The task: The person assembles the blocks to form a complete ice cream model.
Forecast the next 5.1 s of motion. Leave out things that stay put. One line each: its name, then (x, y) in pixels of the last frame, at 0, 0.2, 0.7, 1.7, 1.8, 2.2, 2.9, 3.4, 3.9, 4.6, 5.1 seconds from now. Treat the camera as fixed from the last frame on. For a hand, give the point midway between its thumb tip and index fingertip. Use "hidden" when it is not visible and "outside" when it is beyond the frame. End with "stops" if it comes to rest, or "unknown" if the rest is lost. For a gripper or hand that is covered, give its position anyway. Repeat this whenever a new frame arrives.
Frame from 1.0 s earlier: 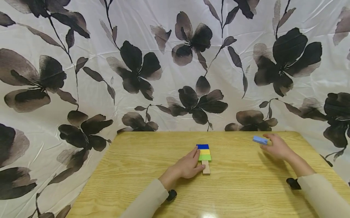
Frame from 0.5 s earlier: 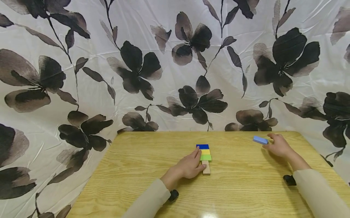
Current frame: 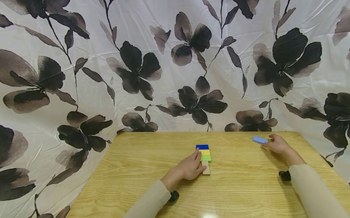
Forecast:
light blue block: (261, 140) (261, 140) (259, 140) (256, 141) (254, 140) (246, 139) (233, 139) (225, 140) (215, 141) (206, 141) (204, 142)

